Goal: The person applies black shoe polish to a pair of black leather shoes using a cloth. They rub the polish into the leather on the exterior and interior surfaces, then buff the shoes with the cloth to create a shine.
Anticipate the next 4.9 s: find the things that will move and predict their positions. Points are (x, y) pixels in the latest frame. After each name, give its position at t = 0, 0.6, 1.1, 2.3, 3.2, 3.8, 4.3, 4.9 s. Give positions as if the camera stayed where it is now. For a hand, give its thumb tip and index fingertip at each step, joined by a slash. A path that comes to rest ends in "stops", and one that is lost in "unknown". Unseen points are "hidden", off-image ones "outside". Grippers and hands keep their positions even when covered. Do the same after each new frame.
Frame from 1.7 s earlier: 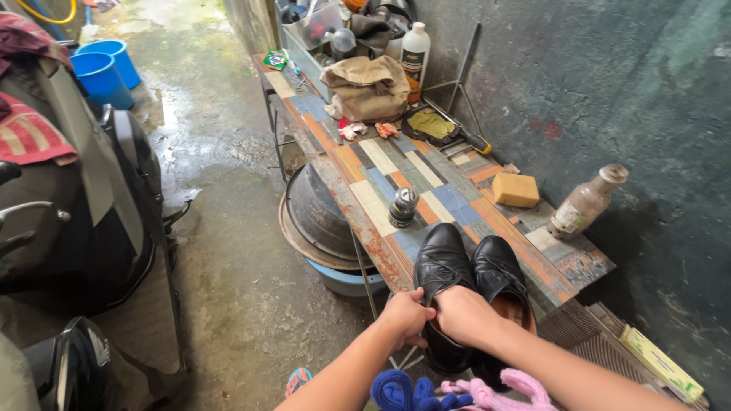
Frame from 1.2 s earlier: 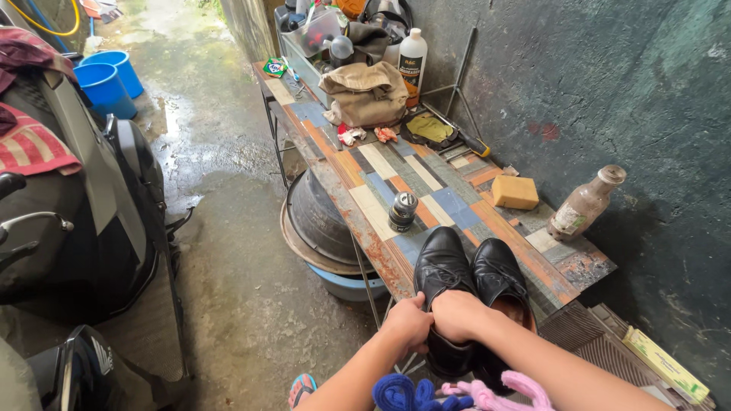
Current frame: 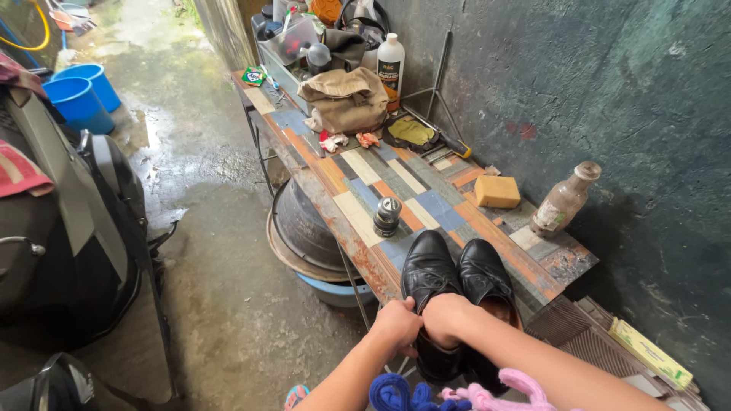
left hand: (421, 319)/(413, 297) (419, 319)/(409, 294) (417, 317)/(413, 300) (424, 323)/(422, 316) (423, 319)/(417, 297) stops
right hand: (441, 334)/(442, 331) (435, 336)/(439, 332) (418, 329)/(424, 322) (434, 332)/(439, 332) (442, 331)/(444, 330) (443, 333)/(442, 327) (433, 331)/(438, 329) (432, 330)/(436, 330)

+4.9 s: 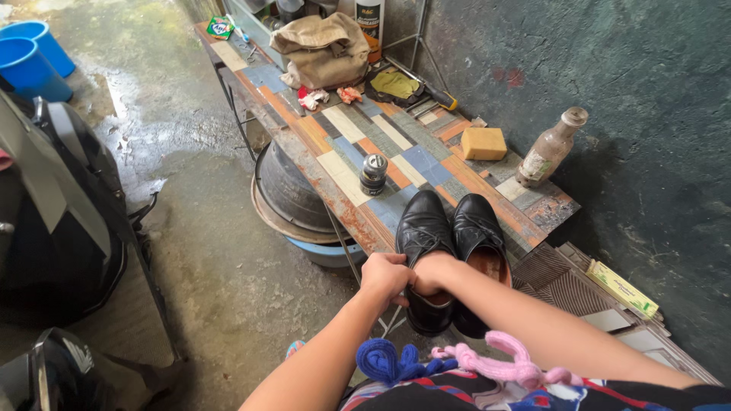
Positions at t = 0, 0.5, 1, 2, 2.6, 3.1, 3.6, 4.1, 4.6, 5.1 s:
white polishing cloth: hidden (420, 289) (423, 278) (428, 260) stops
right hand: (420, 287)/(424, 286) (434, 293)/(414, 288) (420, 271)/(413, 270) (435, 246)/(434, 243) (437, 239)/(434, 236) (434, 243)/(427, 243) (429, 244)/(426, 243) (427, 243)/(431, 243) (427, 238)/(424, 236) (424, 235)/(424, 235)

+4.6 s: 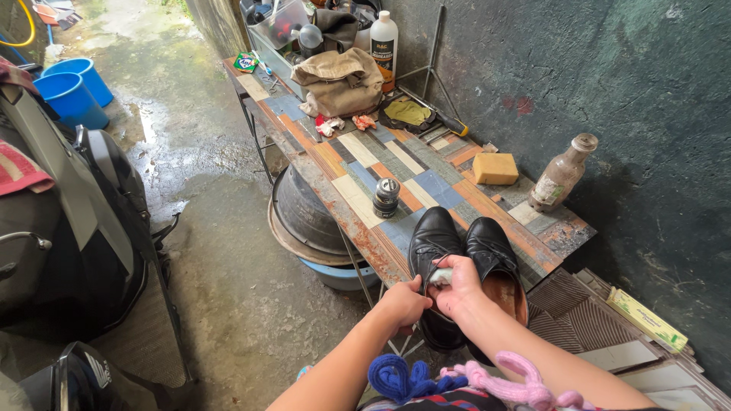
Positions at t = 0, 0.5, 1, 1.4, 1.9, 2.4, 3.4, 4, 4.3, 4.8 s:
left hand: (430, 305)/(419, 275) (431, 305)/(418, 275) (430, 304)/(417, 275) (430, 305)/(418, 276) (432, 305)/(419, 276) (432, 309)/(430, 312) (430, 302)/(420, 304) (424, 300)/(422, 303) (424, 302)/(423, 300) (427, 297)/(421, 284)
right hand: (440, 261)/(438, 259) (437, 259)/(437, 258) (436, 261)/(436, 260) (437, 262)/(435, 261) (437, 260)/(436, 260) (425, 267)/(423, 270) (442, 304)/(440, 294) (447, 307)/(447, 304) (460, 325)/(463, 327) (450, 309)/(451, 306)

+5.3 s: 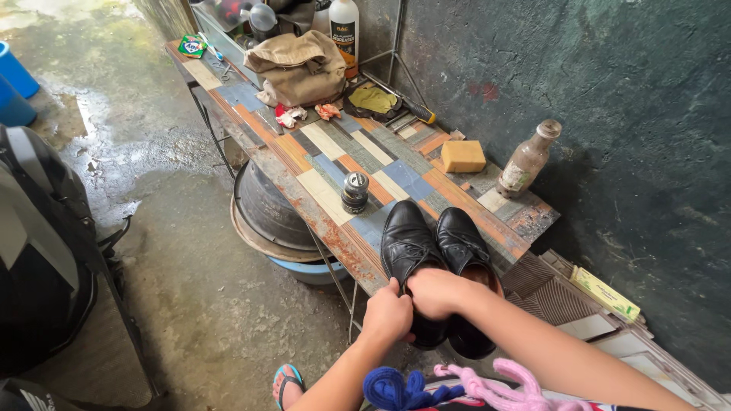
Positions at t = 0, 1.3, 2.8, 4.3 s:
black leather shoe: (411, 259) (416, 264) (425, 275) (419, 258)
white polishing cloth: hidden (419, 284) (483, 258) hidden
left hand: (403, 298)/(393, 277) (407, 297)/(396, 272) (390, 262)/(386, 240) (474, 340)/(466, 311)
right hand: (418, 303)/(419, 301) (436, 314)/(417, 311) (510, 244)/(498, 242) (476, 305)/(476, 302)

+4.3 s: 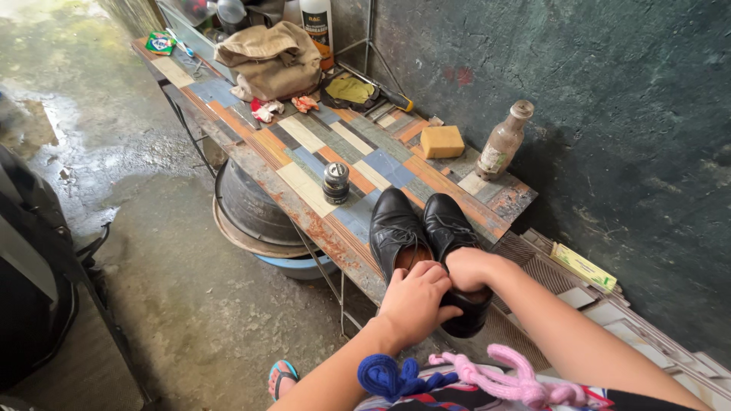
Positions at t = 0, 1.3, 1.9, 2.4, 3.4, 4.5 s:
white polishing cloth: hidden hidden hidden (451, 268) (490, 278) (452, 266)
right hand: (457, 283)/(457, 281) (447, 279)/(453, 277) (454, 284)/(457, 283) (474, 292)/(460, 289) (509, 275)/(507, 266) (463, 298)/(466, 297)

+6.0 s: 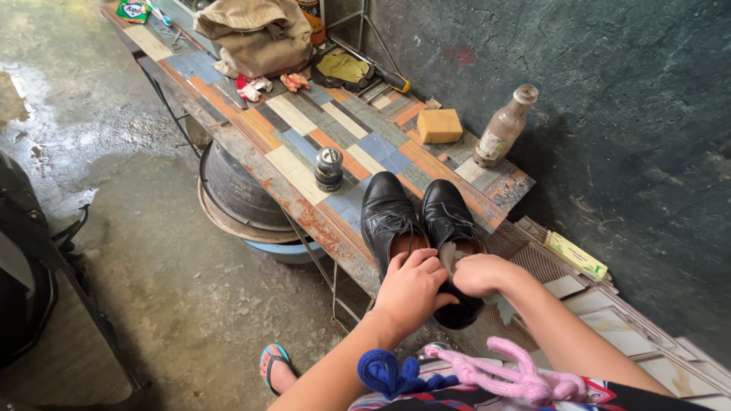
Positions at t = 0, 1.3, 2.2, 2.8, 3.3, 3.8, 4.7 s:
black leather shoe: (451, 235) (453, 238) (455, 238) (450, 232) (446, 225) stops
white polishing cloth: (450, 256) (455, 253) (450, 249) (447, 247) (444, 236) (441, 233) (439, 232)
right hand: (458, 281)/(459, 280) (460, 283)/(467, 282) (439, 257)/(443, 259) (448, 232)/(436, 238) (450, 246)/(440, 238) (449, 256)/(431, 233) (447, 260)/(426, 233)

